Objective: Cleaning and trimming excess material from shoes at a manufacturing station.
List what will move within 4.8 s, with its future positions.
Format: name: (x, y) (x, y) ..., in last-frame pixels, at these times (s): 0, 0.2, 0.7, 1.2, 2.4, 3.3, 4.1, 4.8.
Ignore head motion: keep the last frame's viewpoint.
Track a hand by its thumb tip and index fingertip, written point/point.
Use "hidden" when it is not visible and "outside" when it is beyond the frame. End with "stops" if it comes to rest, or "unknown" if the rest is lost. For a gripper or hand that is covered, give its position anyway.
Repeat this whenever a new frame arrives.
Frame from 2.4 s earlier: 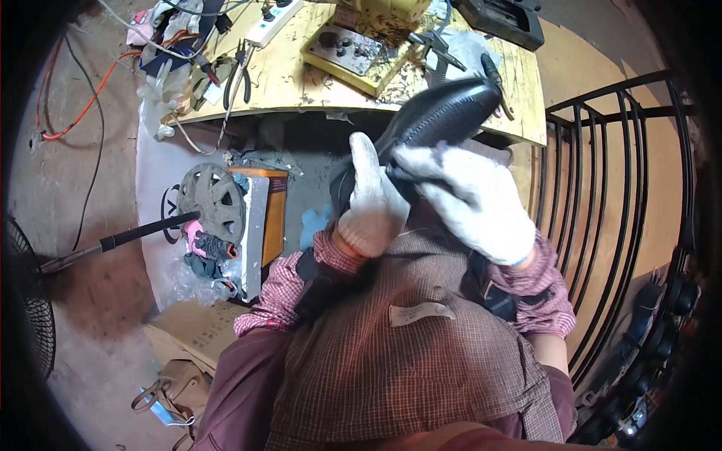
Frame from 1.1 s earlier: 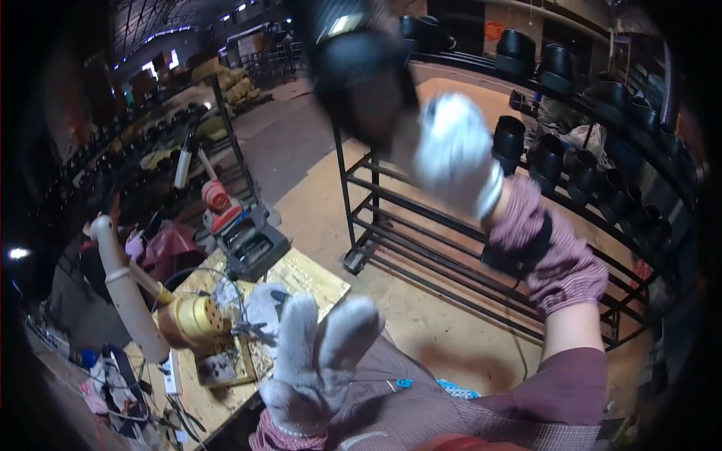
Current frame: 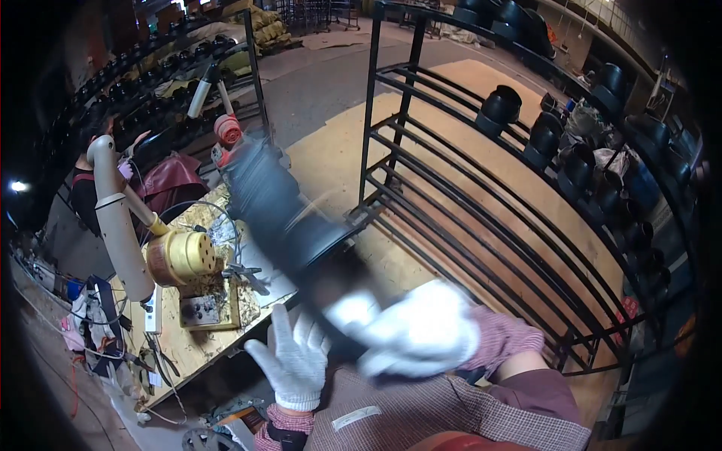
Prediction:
black perforated loafer: (296, 242) (235, 373) (177, 330) (187, 351) (179, 334) (277, 342) (283, 326) (290, 329)
small dark abrasive pad: hidden hidden (282, 256) (282, 256) (282, 256) hidden (280, 350) (296, 348)
left hand: (243, 344)/(280, 303) (220, 396)/(228, 358) (150, 345)/(164, 326) (162, 378)/(176, 341) (149, 352)/(162, 327) (223, 367)/(247, 359) (255, 359)/(289, 329) (264, 354)/(301, 326)
right hand: (371, 362)/(373, 332) (314, 393)/(285, 375) (359, 323)/(348, 309) (339, 329)/(326, 317) (337, 320)/(327, 309) (286, 251)/(281, 242) (296, 353)/(285, 348) (318, 351)/(308, 346)

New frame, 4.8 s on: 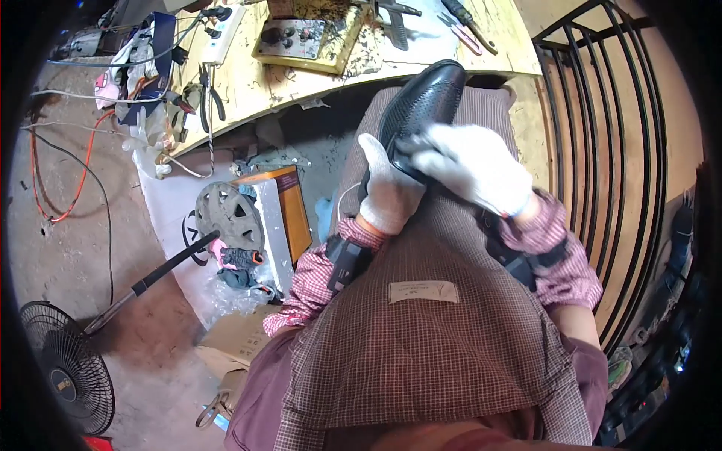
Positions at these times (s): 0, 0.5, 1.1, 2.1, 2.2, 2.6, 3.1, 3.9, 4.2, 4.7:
black perforated loafer: (417, 116) (397, 126) (397, 123) (248, 96) (250, 101) (275, 127) (346, 150) (343, 143) (306, 135) (337, 120)
metal air tool with blue hose: (395, 14) (395, 14) (395, 14) (395, 14) (395, 14) (384, 13) (431, 117) (458, 139) (479, 134) (431, 68)
small dark abrasive pad: (411, 145) (430, 132) (429, 179) (469, 29) stops
left hand: (358, 129)/(427, 118) (328, 130)/(400, 111) (320, 130)/(391, 106) (247, 114)/(272, 108) (263, 119)/(275, 123) (307, 171)/(298, 151) (380, 192)/(354, 200) (367, 193)/(355, 184) (317, 185)/(324, 161) (288, 144)/(323, 121)
right hand: (433, 166)/(425, 152) (442, 158)/(438, 138) (437, 192)/(436, 176) (441, 65)/(445, 24) (428, 58)/(434, 20) (384, 24)/(386, 16) (410, 146)/(406, 111) (450, 160)/(442, 146) (465, 163)/(459, 144) (419, 100)/(418, 75)

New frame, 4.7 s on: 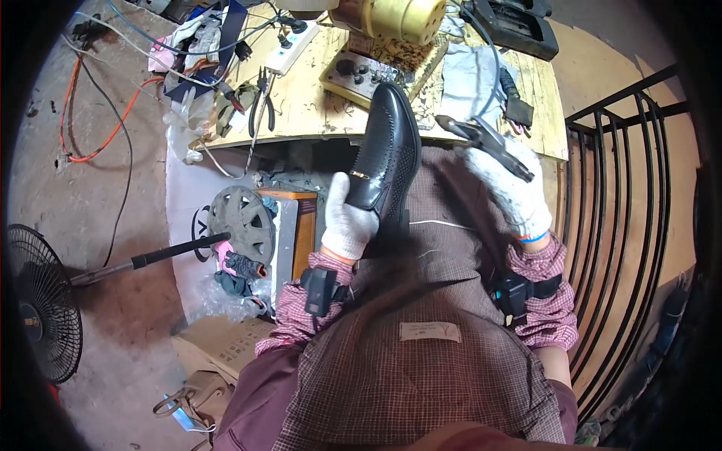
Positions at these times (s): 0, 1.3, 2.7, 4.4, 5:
black perforated loafer: (386, 163) (349, 150) (340, 91) hidden hidden
black perforated loafer: hidden hidden hidden (421, 183) (323, 76)
metal air tool with blue hose: (487, 143) (450, 237) (455, 81) stops
left hand: (337, 172)/(372, 160) (294, 139)/(327, 119) (314, 106)/(360, 98) (409, 168)/(447, 160) (266, 79)/(309, 56)
right hand: (468, 167)/(471, 144) (436, 250)/(434, 233) (434, 227)/(407, 206) (464, 311)/(475, 271) (506, 247)/(513, 218)

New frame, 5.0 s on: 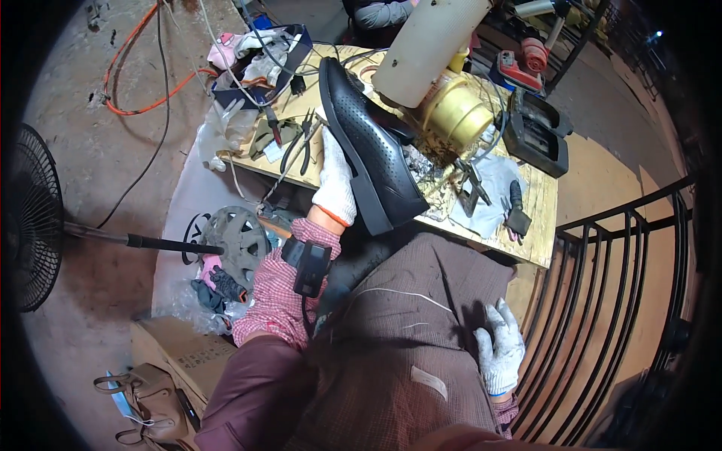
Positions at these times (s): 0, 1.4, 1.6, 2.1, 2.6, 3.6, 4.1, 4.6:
black perforated loafer: (370, 147) (340, 134) (333, 137) (420, 260) (437, 244) (444, 267) (443, 266) (463, 267)
small dark abrasive pad: (518, 222) (518, 222) (518, 222) (513, 217) (454, 246) (438, 290) (453, 302) (439, 282)
left hand: (322, 129)/(363, 123) (297, 128)/(332, 115) (287, 131)/(326, 121) (392, 237)/(420, 259) (416, 238)/(444, 248) (422, 252)/(447, 262) (415, 252)/(441, 261) (414, 263)/(467, 281)
right hand: (480, 331)/(491, 308) (484, 317)/(491, 297) (483, 317)/(491, 295) (511, 222)/(519, 196) (450, 262)/(449, 258) (439, 303)/(444, 292) (451, 310)/(456, 299) (442, 297)/(448, 283)

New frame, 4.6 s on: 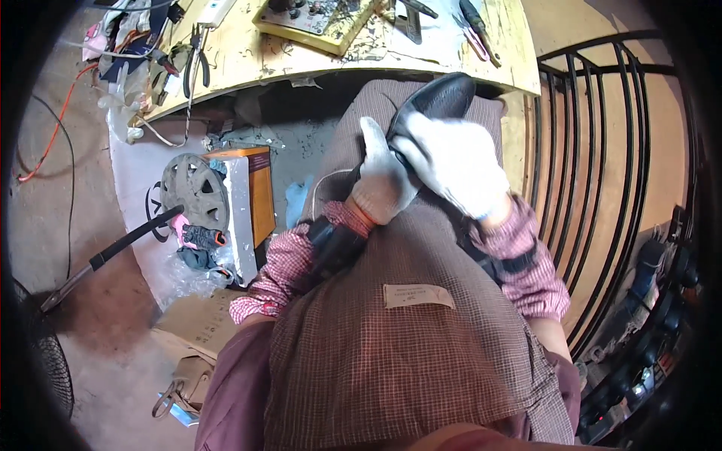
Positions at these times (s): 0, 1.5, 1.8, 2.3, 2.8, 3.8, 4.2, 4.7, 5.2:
black perforated loafer: (429, 108) (424, 125) (432, 134) (421, 133) (425, 115) (406, 116) (365, 95) (240, 57) (277, 100)
metal air tool with blue hose: (413, 11) (413, 11) (413, 11) (413, 11) (413, 11) (413, 11) (413, 11) (413, 11) (435, 11)
small dark abrasive pad: (399, 133) (453, 145) (439, 160) (444, 104) (409, 134) (415, 93) (519, 30) (485, 40) (485, 40)
left hand: (364, 122)/(441, 124) (377, 118)/(439, 123) (382, 121)/(444, 119) (371, 111)/(446, 117) (363, 113)/(441, 121) (336, 108)/(420, 102) (276, 116)/(361, 83) (170, 111)/(215, 59) (223, 153)/(242, 114)
right hand: (413, 152)/(414, 132) (452, 157)/(453, 137) (439, 171)/(443, 153) (456, 147)/(441, 125) (439, 157)/(422, 139) (420, 143)/(417, 119) (504, 54)/(507, 33) (426, 49)/(449, 17) (423, 20)/(417, 15)

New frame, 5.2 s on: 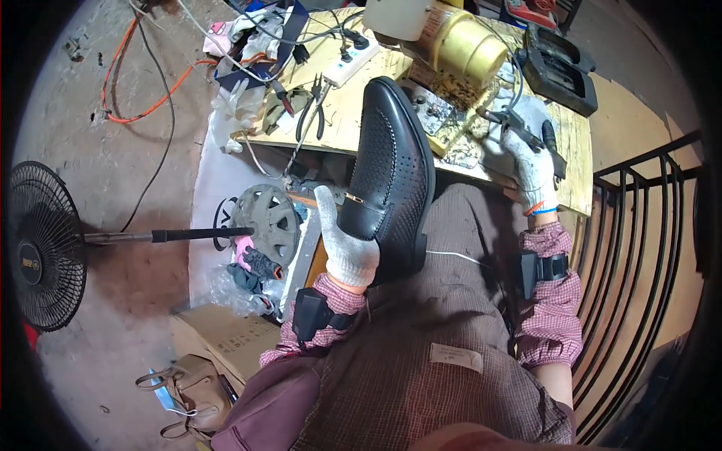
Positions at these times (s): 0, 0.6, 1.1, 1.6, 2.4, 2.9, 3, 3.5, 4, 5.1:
black perforated loafer: (390, 180) (391, 221) (409, 227) (411, 216) (403, 193) (420, 194) (419, 194) (420, 195) (404, 186) (396, 154)
metal air tool with blue hose: (521, 133) (522, 252) (482, 256) (525, 241) (523, 186) (499, 164) (492, 163) (475, 150) (483, 273) (490, 132)
left hand: (334, 206)/(357, 181) (410, 266)/(428, 254) (455, 279)/(449, 268) (413, 268)/(425, 258) (339, 190)/(381, 176) (408, 216)/(422, 209) (410, 214)/(423, 206) (407, 205)/(424, 197) (369, 167)/(392, 156) (345, 155)/(379, 130)
right hand: (510, 138)/(506, 131) (502, 256)/(502, 230) (471, 271)/(457, 262) (508, 260)/(510, 240) (504, 198)/(507, 183) (479, 175)/(485, 161) (471, 175)/(476, 161) (457, 170)/(467, 157) (467, 282)/(464, 272) (502, 161)/(507, 136)

